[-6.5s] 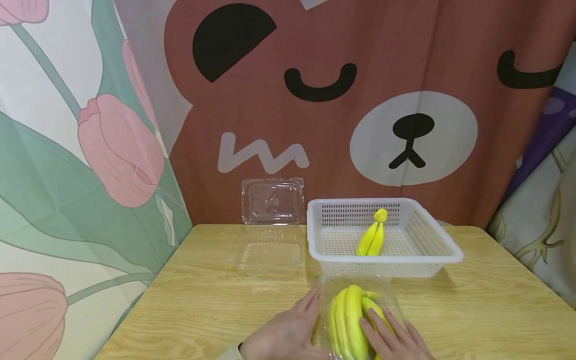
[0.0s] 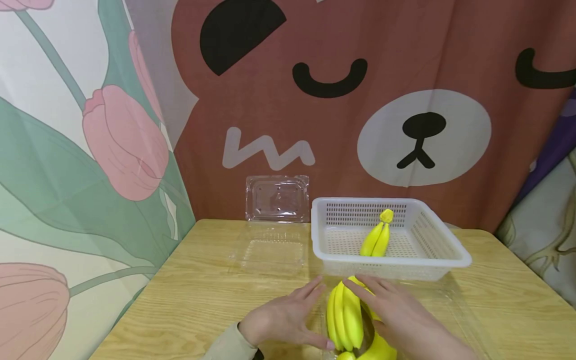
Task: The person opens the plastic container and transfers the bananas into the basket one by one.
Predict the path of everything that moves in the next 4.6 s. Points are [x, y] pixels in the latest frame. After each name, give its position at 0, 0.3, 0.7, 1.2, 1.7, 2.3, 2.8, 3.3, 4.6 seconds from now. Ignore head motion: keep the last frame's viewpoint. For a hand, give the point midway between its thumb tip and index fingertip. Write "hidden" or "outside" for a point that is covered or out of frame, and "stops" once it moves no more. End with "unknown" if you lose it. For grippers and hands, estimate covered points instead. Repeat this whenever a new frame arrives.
large clear plastic clamshell container: [367, 322] [367, 322] [367, 322] [367, 322] [362, 324] [355, 323] [356, 323] [362, 324] [367, 322]
yellow banana bunch: [345, 313] [345, 315] [345, 316] [344, 310] [344, 296] [349, 282] [359, 276] [374, 276] [375, 258]
right hand: [359, 302] [352, 302] [350, 299] [350, 295] [354, 287] [358, 283] [373, 273] [388, 278] [387, 260]

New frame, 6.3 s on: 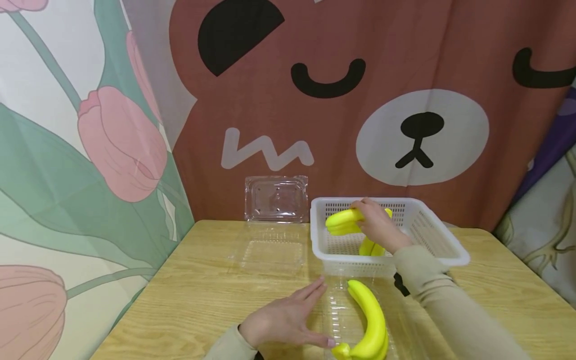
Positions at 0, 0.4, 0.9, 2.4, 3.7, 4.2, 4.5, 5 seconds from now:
right hand: [356, 216] [351, 220] [353, 221] [345, 226] [354, 264] [360, 287] [363, 310] [369, 313]

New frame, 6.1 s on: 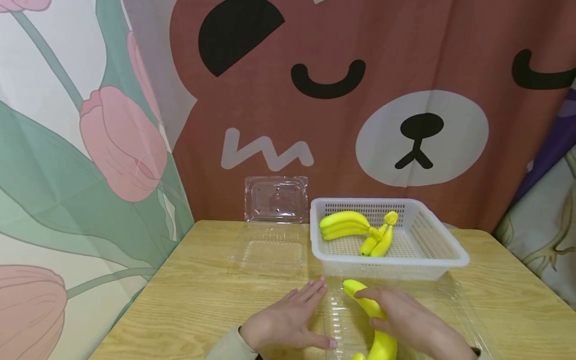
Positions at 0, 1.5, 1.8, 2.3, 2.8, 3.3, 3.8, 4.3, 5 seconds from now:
yellow banana bunch: [379, 318] [376, 292] [378, 281] [381, 257] [377, 229] [374, 211] [369, 218] [366, 229] [363, 236]
right hand: [364, 313] [366, 281] [368, 276] [374, 253] [372, 228] [374, 212] [371, 217] [364, 227] [360, 236]

